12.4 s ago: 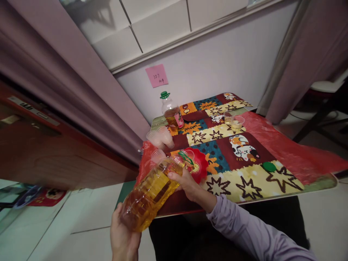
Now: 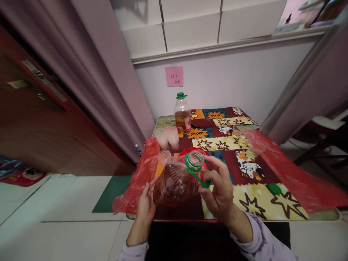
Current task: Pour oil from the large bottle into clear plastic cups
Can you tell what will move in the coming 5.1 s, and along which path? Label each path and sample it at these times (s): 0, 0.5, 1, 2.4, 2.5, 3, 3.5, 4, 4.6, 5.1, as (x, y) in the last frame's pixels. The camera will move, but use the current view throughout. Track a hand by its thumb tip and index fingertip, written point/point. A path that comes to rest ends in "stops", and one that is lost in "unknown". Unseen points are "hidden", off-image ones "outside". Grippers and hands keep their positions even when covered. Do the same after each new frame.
large open oil bottle with green handle: (176, 182) (176, 183) (163, 179) (160, 189) (161, 188) (163, 192) (160, 187) (161, 187) (164, 184) (165, 183)
right hand: (198, 188)/(202, 184) (191, 188)/(210, 186) (181, 177)/(195, 172) (191, 183)/(198, 159) (185, 191)/(191, 157) (182, 210)/(176, 165) (179, 186)/(182, 159) (185, 186)/(181, 159) (187, 182)/(182, 161) (187, 178)/(183, 163)

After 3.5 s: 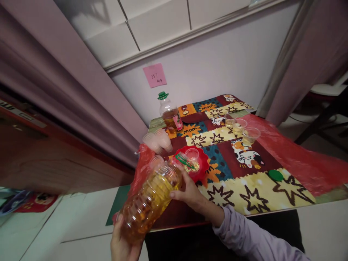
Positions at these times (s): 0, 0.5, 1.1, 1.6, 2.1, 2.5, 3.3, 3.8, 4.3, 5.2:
left hand: (126, 212)/(128, 202) (125, 211)/(129, 202) (129, 207)/(133, 198) (130, 206)/(132, 197) (131, 205)/(133, 195) (131, 205)/(132, 196) (132, 205)/(134, 196) stops
right hand: (168, 198)/(172, 164) (176, 195)/(173, 164) (177, 190)/(174, 166) (177, 186)/(175, 167) (177, 184)/(175, 166) (178, 184)/(175, 164) (179, 183)/(175, 165) stops

